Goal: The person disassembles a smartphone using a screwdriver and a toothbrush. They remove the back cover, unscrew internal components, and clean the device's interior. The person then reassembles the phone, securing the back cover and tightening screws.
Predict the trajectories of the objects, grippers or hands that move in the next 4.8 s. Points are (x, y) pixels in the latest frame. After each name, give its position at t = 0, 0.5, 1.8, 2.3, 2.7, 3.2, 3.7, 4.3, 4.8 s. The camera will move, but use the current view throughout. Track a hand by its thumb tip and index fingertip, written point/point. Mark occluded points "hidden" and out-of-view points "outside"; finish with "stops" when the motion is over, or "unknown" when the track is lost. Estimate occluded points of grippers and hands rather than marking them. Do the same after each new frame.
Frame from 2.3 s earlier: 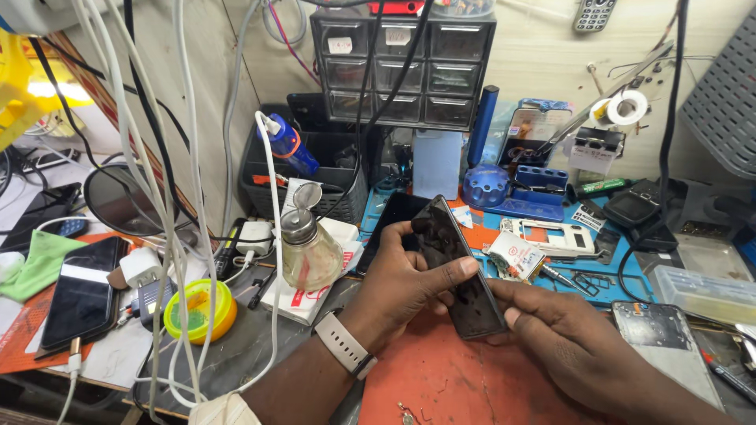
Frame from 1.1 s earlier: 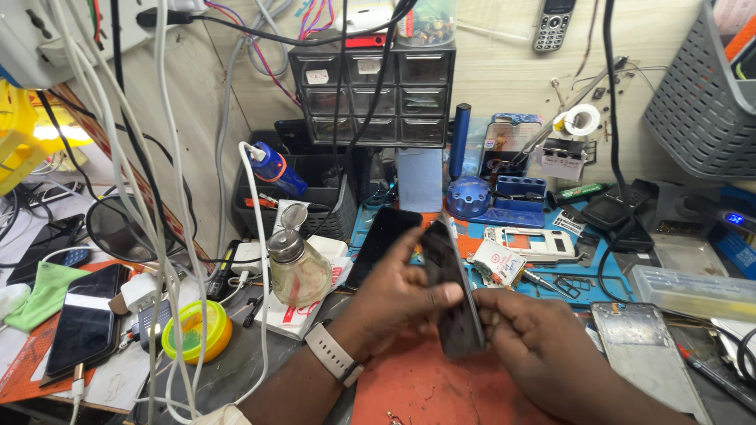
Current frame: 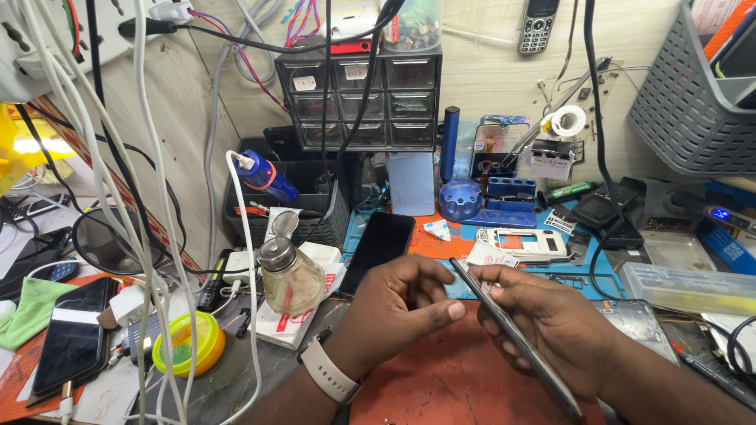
black smartphone: (514, 336) (515, 351) (516, 357) (526, 360) (528, 356) (528, 349) (527, 351) (531, 356) (532, 358)
left hand: (459, 309)/(449, 284) (462, 322)/(437, 291) (457, 320)/(447, 309) (456, 321)/(447, 319) (457, 324)/(451, 322) (474, 317)/(465, 309) (476, 318)/(466, 307) (474, 317)/(469, 307) (466, 314)/(463, 307)
right hand: (490, 290)/(458, 273) (476, 301)/(460, 319) (479, 306)/(459, 328) (487, 309)/(466, 314) (497, 306)/(487, 289) (493, 298)/(481, 327) (491, 299)/(483, 332) (491, 305)/(471, 327) (489, 310)/(467, 331)

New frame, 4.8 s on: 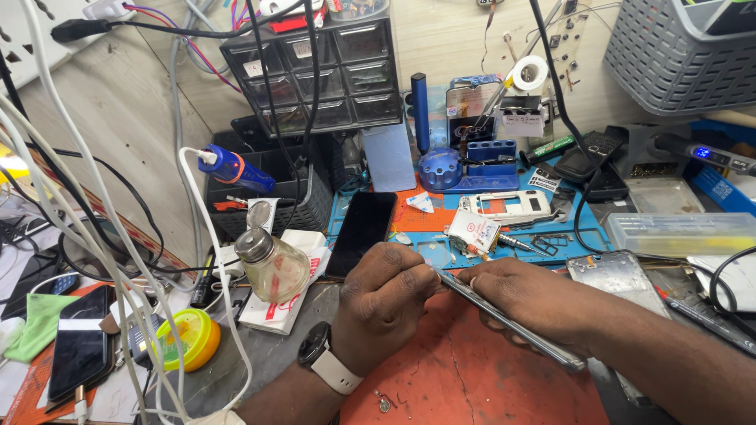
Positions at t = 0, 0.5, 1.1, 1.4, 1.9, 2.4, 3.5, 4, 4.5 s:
black smartphone: (509, 321) (510, 320) (516, 322) (515, 321) (475, 285) (452, 252) (420, 313) hidden hidden
left hand: (439, 286)/(432, 280) (442, 286)/(435, 281) (447, 291)/(439, 285) (448, 290)/(441, 287) (449, 282)/(452, 263) (423, 250)/(391, 207) (455, 260)/(471, 250) unknown
right hand: (467, 279)/(449, 301) (467, 274)/(451, 303) (470, 279)/(450, 295) (476, 281)/(457, 291) (480, 236)/(468, 236) (489, 234)/(480, 232) (391, 360)/(388, 351) (262, 416)/(255, 411) (336, 387)/(332, 384)

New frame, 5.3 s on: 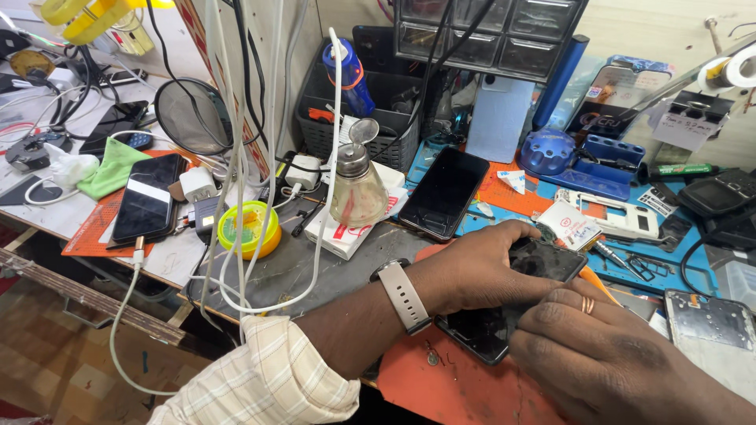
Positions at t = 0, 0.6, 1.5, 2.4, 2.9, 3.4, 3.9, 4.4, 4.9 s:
black smartphone: (510, 297) (512, 294) (494, 223) (492, 224) (488, 218) (491, 217) (491, 220) (488, 223) (481, 221)
left hand: (563, 294)/(541, 243) (568, 285)/(550, 249) (529, 192)/(470, 144) (530, 193)/(464, 145) (529, 189)/(452, 144) (533, 191)/(456, 144) (529, 195)/(457, 143) (525, 197)/(460, 146) (516, 195)/(458, 149)
right hand: (524, 370)/(527, 362) (543, 368)/(538, 357) (534, 275)/(506, 261) (529, 273)/(505, 285) (523, 265)/(526, 275) (523, 265)/(542, 274) (528, 270)/(524, 252) (529, 267)/(521, 255) (541, 286)/(530, 283)

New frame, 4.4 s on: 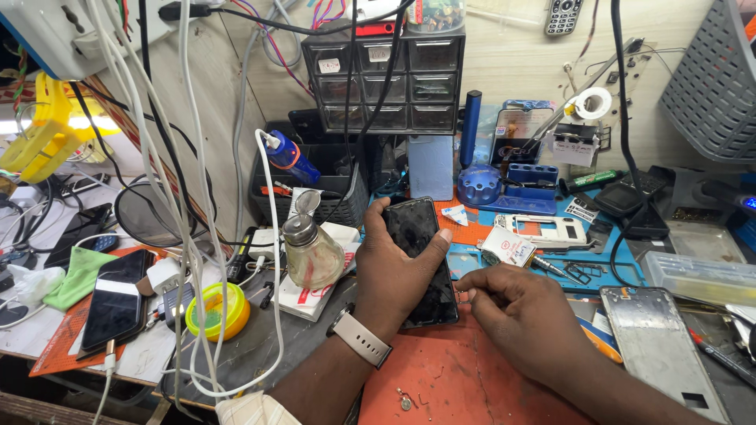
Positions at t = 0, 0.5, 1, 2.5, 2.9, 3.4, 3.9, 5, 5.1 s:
black smartphone: (423, 262) (418, 261) (440, 299) (441, 316) (436, 306) (455, 276) (480, 306) (472, 300) (473, 301)
left hand: (446, 234)/(387, 200) (440, 234)/(388, 202) (468, 258)/(462, 249) (461, 250)/(483, 269) (451, 252)/(473, 264) (439, 247)/(415, 222) (442, 239)/(449, 240) (436, 240)/(442, 243) (436, 242)/(437, 240)
right hand: (466, 294)/(460, 284) (481, 309)/(473, 308) (454, 355)/(457, 329) (459, 349)/(470, 310) (505, 269)/(535, 243) (437, 346)/(468, 264) (472, 331)/(451, 312) (477, 324)/(440, 325) (477, 325)/(440, 327)

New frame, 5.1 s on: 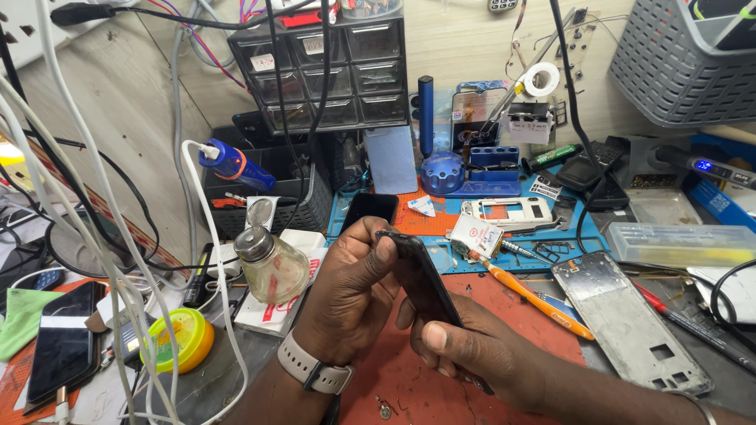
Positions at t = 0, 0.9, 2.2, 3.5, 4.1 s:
black smartphone: (430, 297) (433, 293) (420, 291) (434, 267) (454, 285)
left hand: (384, 241)/(388, 238) (417, 278)/(376, 236) (408, 274)/(371, 251) (422, 275)/(398, 251) (472, 308)/(447, 288)
right hand: (434, 324)/(404, 326) (438, 303)/(414, 327) (428, 312)/(447, 345) (446, 291)/(434, 255) (448, 301)/(429, 260)

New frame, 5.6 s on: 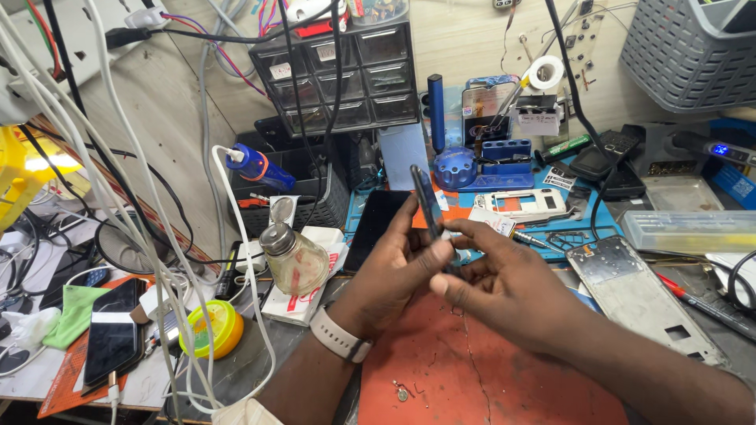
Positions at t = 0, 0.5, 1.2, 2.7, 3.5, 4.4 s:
black smartphone: (430, 218) (426, 237) (393, 217) (414, 231) (420, 316) (429, 342)
black phone back cover: (435, 218) (444, 229) (472, 254) (421, 375) stops
silver precision screwdriver: (529, 240) hidden hidden hidden (507, 201) (457, 287)
left hand: (438, 238)/(436, 189) (430, 256)/(431, 189) (371, 215)/(414, 198) (412, 227)/(432, 206) (432, 299)/(456, 270) (438, 320)/(430, 311)
right hand: (441, 289)/(441, 223) (466, 261)/(439, 219) (500, 244)/(478, 241) (533, 237)/(529, 216) (508, 232)/(527, 111) (475, 299)/(456, 240)

